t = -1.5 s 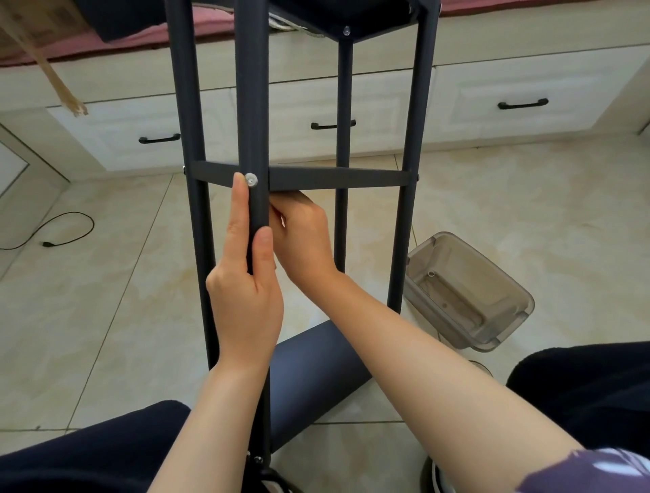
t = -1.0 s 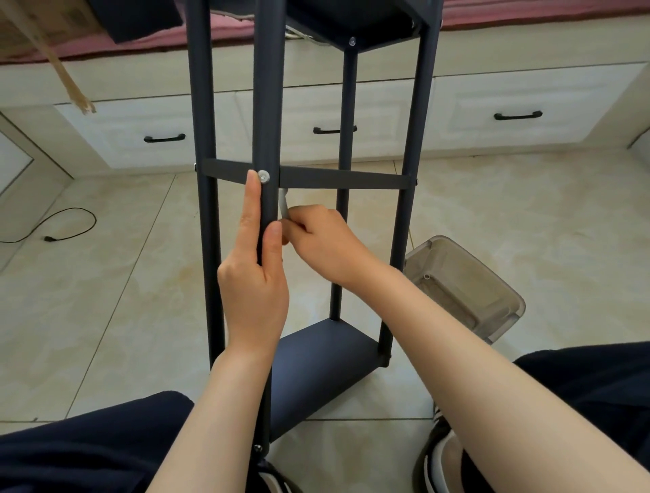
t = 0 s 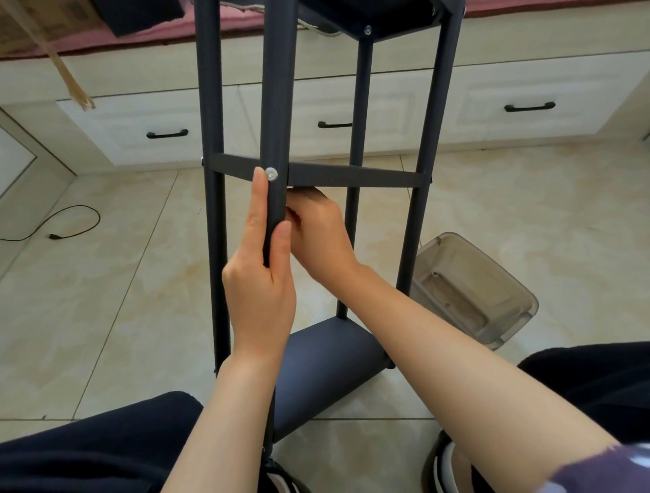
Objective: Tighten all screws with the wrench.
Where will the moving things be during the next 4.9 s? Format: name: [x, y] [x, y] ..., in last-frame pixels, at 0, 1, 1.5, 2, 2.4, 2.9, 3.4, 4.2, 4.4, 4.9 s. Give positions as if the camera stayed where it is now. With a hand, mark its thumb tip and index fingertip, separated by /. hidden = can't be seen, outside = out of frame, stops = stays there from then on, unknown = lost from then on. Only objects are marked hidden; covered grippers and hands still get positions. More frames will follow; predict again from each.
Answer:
black three-tier metal rack: [317, 174] [324, 175] [323, 176] [317, 178] [318, 179] [314, 180] [308, 185] [318, 205] [323, 229] [310, 192]
small silver wrench: [293, 202] [294, 211] [298, 202] [284, 198] [307, 209] [333, 220] [455, 171] [431, 166] [428, 177] [378, 84]
left hand: [281, 223]/[250, 176] [284, 226]/[258, 177] [282, 224]/[251, 175] [276, 227]/[246, 176] [269, 232]/[245, 184] [268, 234]/[240, 187] [276, 248]/[232, 197] [231, 260]/[198, 208] [239, 279]/[204, 234] [212, 260]/[176, 227]
right hand: [277, 201]/[280, 216] [294, 223]/[299, 249] [291, 207]/[295, 237] [278, 207]/[286, 234] [266, 200]/[261, 218] [328, 230]/[322, 243] [439, 181]/[432, 199] [418, 189]/[421, 205] [413, 191]/[415, 214] [356, 113]/[361, 149]

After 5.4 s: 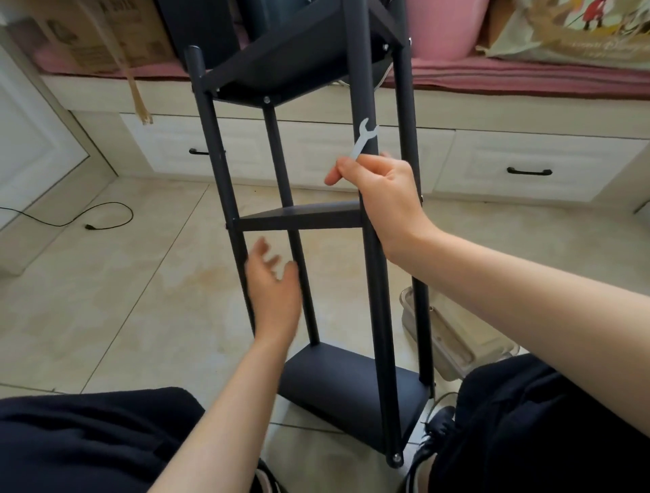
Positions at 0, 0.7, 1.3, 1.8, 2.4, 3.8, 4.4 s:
black three-tier metal rack: [325, 215] [296, 222] [293, 212] [312, 207] [318, 206] [318, 204] [330, 207]
small silver wrench: [359, 145] [277, 162] [329, 250] [303, 243] [292, 223] [286, 214] [307, 226]
left hand: [286, 259]/[264, 234] [320, 267]/[299, 246] [279, 260]/[251, 233] [261, 248]/[247, 221] [271, 246]/[255, 217] [284, 253]/[257, 221] [303, 255]/[275, 219]
right hand: [336, 158]/[325, 183] [268, 179]/[267, 210] [336, 260]/[340, 288] [302, 251]/[298, 268] [295, 225]/[293, 248] [284, 219]/[282, 234] [305, 233]/[307, 255]

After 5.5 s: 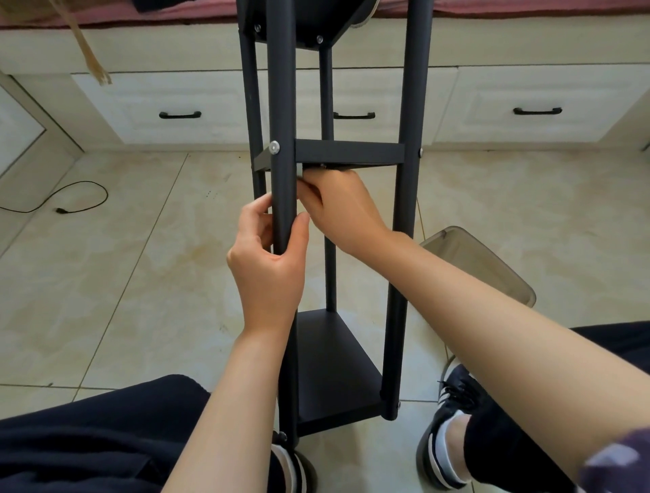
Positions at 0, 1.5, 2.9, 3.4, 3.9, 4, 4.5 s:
black three-tier metal rack: [330, 152] [330, 153] [337, 154] [341, 159] [353, 163] [353, 159] [344, 150]
small silver wrench: [300, 171] [306, 181] [302, 175] [417, 159] [448, 89] [440, 82] [416, 55]
left hand: [301, 212]/[282, 194] [299, 213]/[275, 190] [301, 212]/[283, 190] [303, 220]/[281, 190] [306, 225]/[281, 196] [297, 219]/[277, 194] [269, 199]/[256, 184]
right hand: [294, 180]/[296, 191] [306, 187]/[307, 208] [297, 186]/[300, 202] [409, 177]/[414, 213] [418, 112]/[417, 136] [414, 101]/[410, 127] [384, 83]/[370, 107]

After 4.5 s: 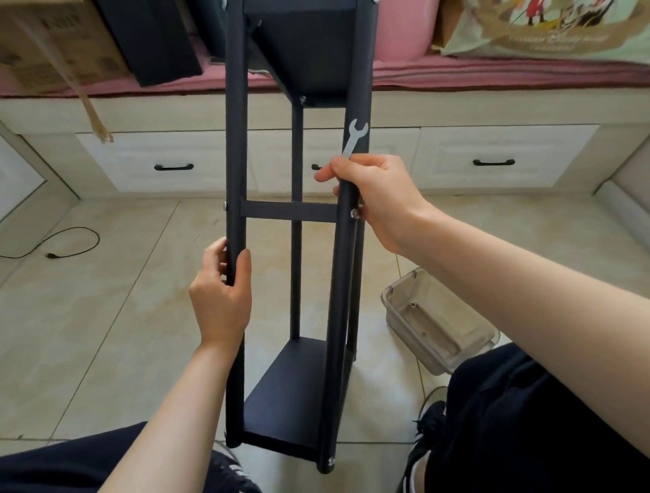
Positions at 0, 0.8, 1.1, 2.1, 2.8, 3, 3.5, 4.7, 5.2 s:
small silver wrench: [350, 144] [305, 157] [289, 156] [301, 254] [288, 241] [284, 237] [276, 229] hidden hidden
left hand: [241, 251]/[231, 238] [301, 329]/[289, 318] [303, 333]/[285, 312] [282, 317]/[267, 295] [284, 317]/[267, 295] [286, 317]/[271, 292] [290, 318]/[278, 295] [291, 319]/[274, 294] [287, 321]/[270, 295]
right hand: [329, 163]/[317, 182] [292, 170]/[278, 179] [279, 169]/[269, 185] [298, 264]/[288, 287] [281, 249]/[278, 274] [282, 249]/[278, 269] [285, 241]/[272, 249] [293, 245]/[294, 270] [285, 242]/[280, 254]

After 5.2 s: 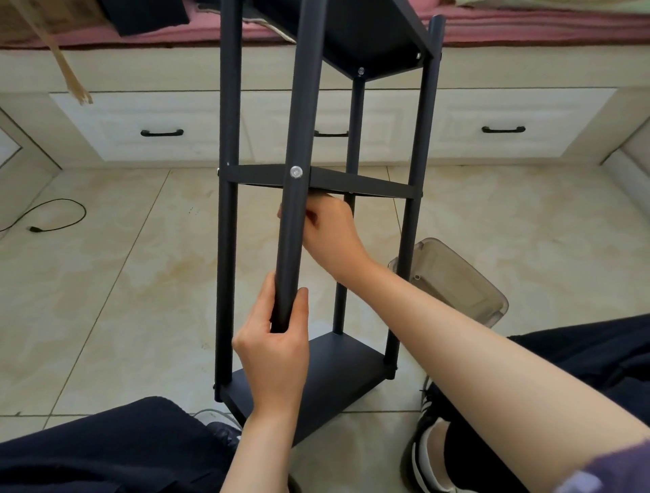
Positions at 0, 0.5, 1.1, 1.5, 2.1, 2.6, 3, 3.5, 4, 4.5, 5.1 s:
black three-tier metal rack: [321, 179] [321, 179] [322, 180] [329, 179] [341, 181] [341, 182] [332, 187] [334, 192] [325, 195] [319, 188] [313, 180]
small silver wrench: hidden hidden [310, 209] [306, 200] [301, 188] [351, 224] [452, 170] [436, 147] [441, 106] [408, 77] [371, 86]
left hand: [301, 291]/[281, 263] [300, 293]/[281, 269] [302, 290]/[283, 268] [306, 292]/[289, 268] [316, 291]/[295, 264] [316, 292]/[294, 265] [300, 300]/[279, 274] [275, 292]/[261, 275] [234, 280]/[235, 285] [253, 290]/[231, 261] [368, 260]/[369, 243]
right hand: [294, 206]/[289, 220] [291, 203]/[283, 211] [309, 214]/[319, 240] [308, 208]/[307, 232] [297, 202]/[289, 201] [348, 233]/[342, 248] [434, 186]/[430, 202] [420, 161]/[414, 173] [418, 123]/[411, 136] [377, 100]/[357, 112] [338, 96]/[319, 99]

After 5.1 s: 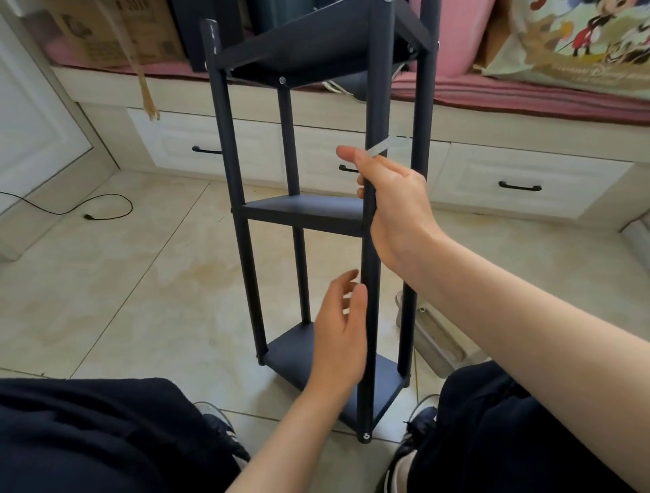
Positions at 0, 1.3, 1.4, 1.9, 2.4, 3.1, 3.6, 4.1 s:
black three-tier metal rack: [325, 211] [328, 200] [330, 198] [328, 198] [318, 195] stops
small silver wrench: [378, 148] [344, 221] [344, 235] [316, 226] [297, 212] [298, 210] [293, 207] hidden
left hand: [361, 283]/[364, 269] [302, 246]/[292, 239] [302, 243]/[292, 231] [290, 245]/[277, 222] [283, 240]/[273, 216] [286, 242]/[274, 217] [283, 244]/[274, 219] [283, 247]/[274, 221]
right hand: [352, 153]/[338, 153] [347, 233]/[347, 260] [345, 245]/[347, 271] [319, 233]/[312, 256] [298, 218]/[292, 239] [301, 214]/[297, 234] [287, 214]/[282, 224] [291, 208]/[288, 219]

